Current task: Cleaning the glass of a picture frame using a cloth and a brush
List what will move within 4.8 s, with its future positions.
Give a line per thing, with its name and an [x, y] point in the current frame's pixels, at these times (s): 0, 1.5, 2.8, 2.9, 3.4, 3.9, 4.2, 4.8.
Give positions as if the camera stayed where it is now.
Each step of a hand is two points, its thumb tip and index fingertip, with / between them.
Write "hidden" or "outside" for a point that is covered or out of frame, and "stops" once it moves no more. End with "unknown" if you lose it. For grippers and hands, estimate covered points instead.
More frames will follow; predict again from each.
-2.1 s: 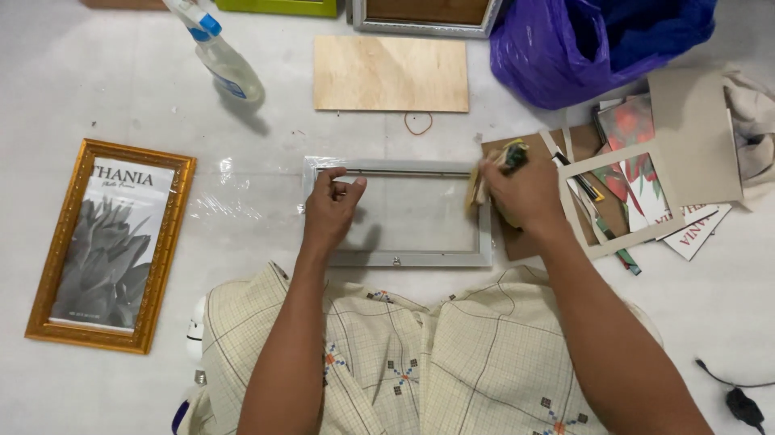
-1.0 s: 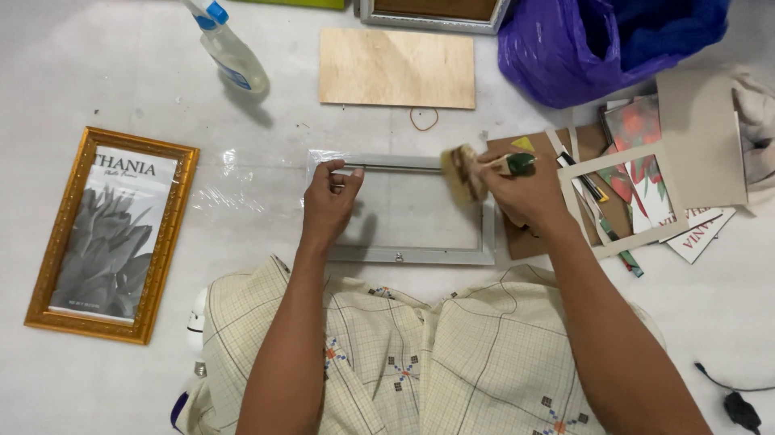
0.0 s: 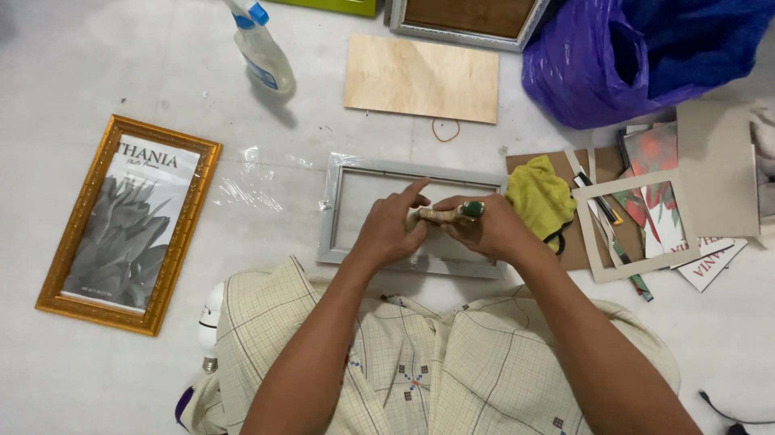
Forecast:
wide paintbrush with green-tipped handle: [438, 215] [372, 209] [384, 219] [403, 230] [491, 236] [517, 216] [509, 213] [396, 203]
left hand: [420, 229]/[427, 181] [274, 153]/[271, 158] [281, 153]/[278, 158] [284, 154]/[281, 158] [292, 152]/[289, 158] stops
right hand: [448, 229]/[437, 211] [365, 211]/[367, 192] [376, 229]/[376, 214] [395, 237]/[395, 222] [482, 249]/[497, 239] [502, 208]/[523, 223] [499, 215]/[517, 226] [409, 220]/[385, 197]

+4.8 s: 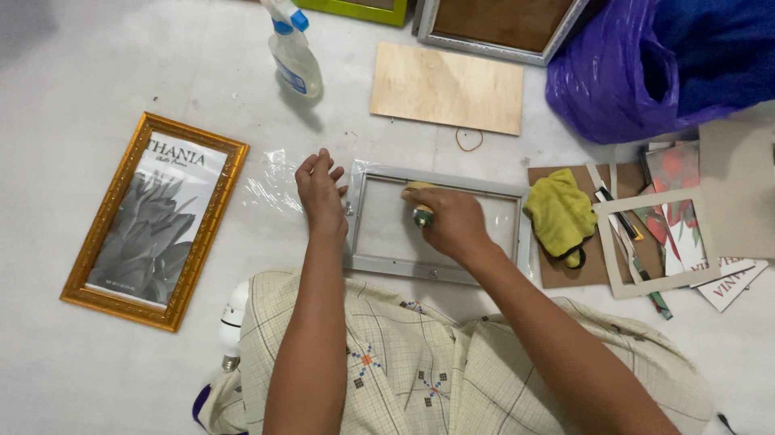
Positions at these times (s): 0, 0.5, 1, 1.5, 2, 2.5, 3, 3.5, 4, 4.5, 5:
wide paintbrush with green-tipped handle: [420, 205] [486, 199] [534, 221] [435, 236] [405, 203] [524, 220] [508, 235] [537, 222] [443, 226] [407, 215] [511, 240]
left hand: [324, 151]/[315, 158] [322, 150]/[316, 157] [326, 151]/[318, 158] [329, 149]/[319, 156] [329, 150]/[323, 157] [331, 150]/[331, 157] [333, 149]/[332, 158] [334, 150]/[332, 158] [326, 147]/[325, 153] [327, 145]/[330, 152] [337, 145]/[340, 153]
right hand: [433, 223]/[409, 199] [491, 215]/[481, 197] [524, 232]/[541, 250] [426, 245]/[416, 222] [400, 198]/[400, 186] [520, 225]/[519, 209] [513, 236]/[502, 214] [532, 211]/[543, 227] [435, 233]/[436, 218] [412, 215]/[406, 196] [516, 234]/[503, 224]

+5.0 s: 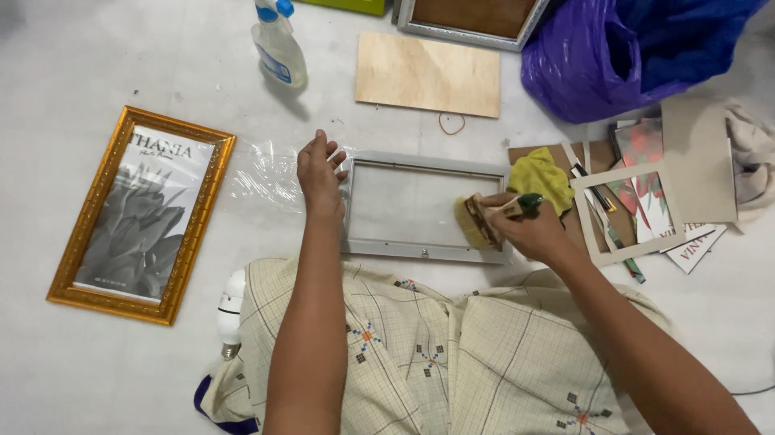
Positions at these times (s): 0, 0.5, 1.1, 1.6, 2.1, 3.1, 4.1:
wide paintbrush with green-tipped handle: [492, 216] [478, 205] [450, 192] [387, 195] [502, 214] [408, 202] [508, 193]
right hand: [497, 210]/[484, 201] [471, 213]/[472, 196] [447, 190]/[446, 189] [379, 198]/[374, 184] [495, 216]/[494, 209] [405, 199]/[401, 185] [506, 197]/[513, 178]

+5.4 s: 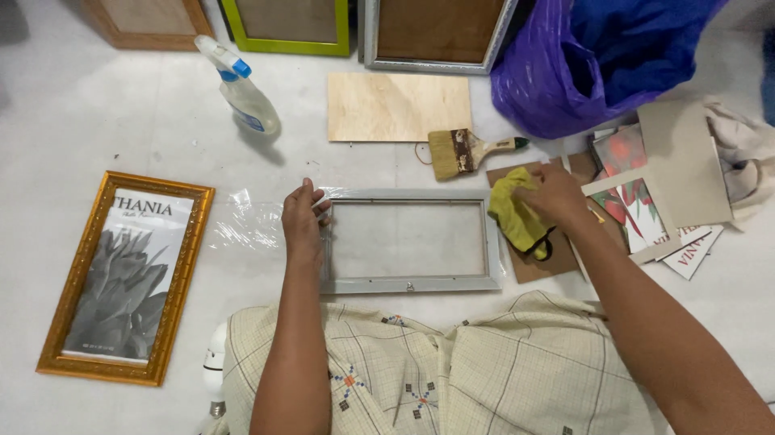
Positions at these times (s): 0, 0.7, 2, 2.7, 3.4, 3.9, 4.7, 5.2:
yellow cloth with black trim: [519, 210] [479, 244] [464, 216] [451, 211] [460, 219] [446, 185] [431, 192] [449, 199]
left hand: [306, 178]/[309, 188] [476, 260]/[449, 214] [424, 225]/[422, 221] [419, 221]/[414, 210] [383, 222]/[410, 203] [425, 217]/[413, 198] [379, 202]/[383, 186] [393, 225]/[390, 205]
right hand: [514, 190]/[535, 174] [488, 225]/[497, 235] [503, 189]/[480, 188] [462, 224]/[457, 221] [475, 236]/[475, 240] [452, 205]/[437, 202] [440, 218]/[438, 199] [465, 213]/[463, 201]

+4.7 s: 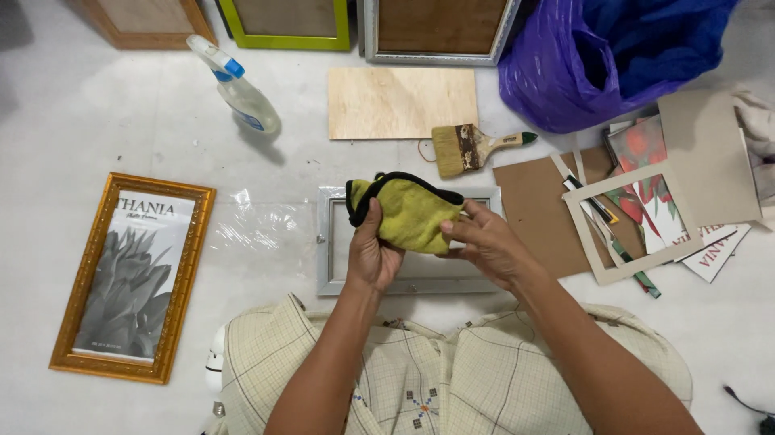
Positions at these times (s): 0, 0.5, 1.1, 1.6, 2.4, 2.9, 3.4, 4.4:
yellow cloth with black trim: [409, 214] [423, 223] [425, 215] [422, 210] [422, 218] [429, 198] [394, 224] [388, 241]
left hand: [378, 205]/[383, 188] [392, 230]/[389, 208] [383, 223]/[392, 197] [402, 225]/[384, 224] [403, 200]/[382, 236] [416, 212]/[380, 197] [385, 209]/[403, 209] [380, 203]/[370, 186]
right hand: [440, 224]/[440, 203] [467, 218]/[467, 204] [454, 233]/[456, 200] [457, 208]/[458, 219] [455, 211]/[465, 218] [468, 197]/[475, 211] [426, 233]/[436, 242] [420, 269]/[423, 260]

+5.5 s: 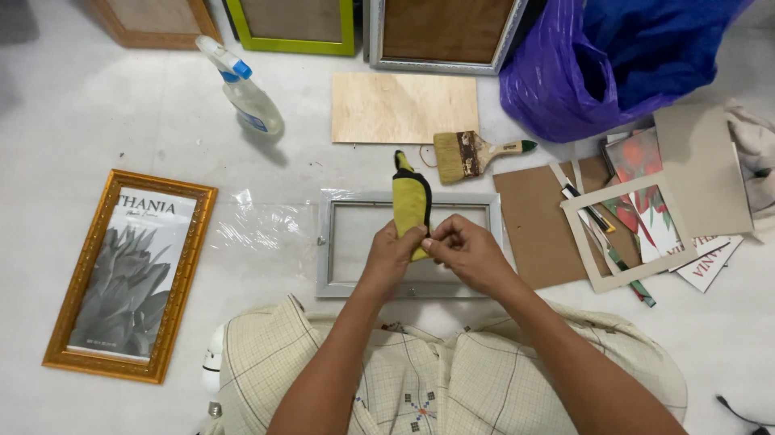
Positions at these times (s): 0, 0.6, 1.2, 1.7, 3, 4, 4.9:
yellow cloth with black trim: [411, 208] [428, 230] [445, 262] [373, 231] [370, 234] [372, 252] [499, 247]
left hand: [424, 228]/[421, 230] [395, 211]/[412, 206] [416, 230]/[401, 196] [321, 248]/[294, 222] [327, 245]/[318, 225] [321, 244]/[316, 225] [336, 251]/[311, 228]
right hand: [426, 244]/[436, 239] [435, 248]/[420, 223] [431, 253]/[428, 235] [386, 245]/[372, 218] [358, 242]/[343, 228] [357, 260]/[345, 253] [466, 234]/[465, 227]

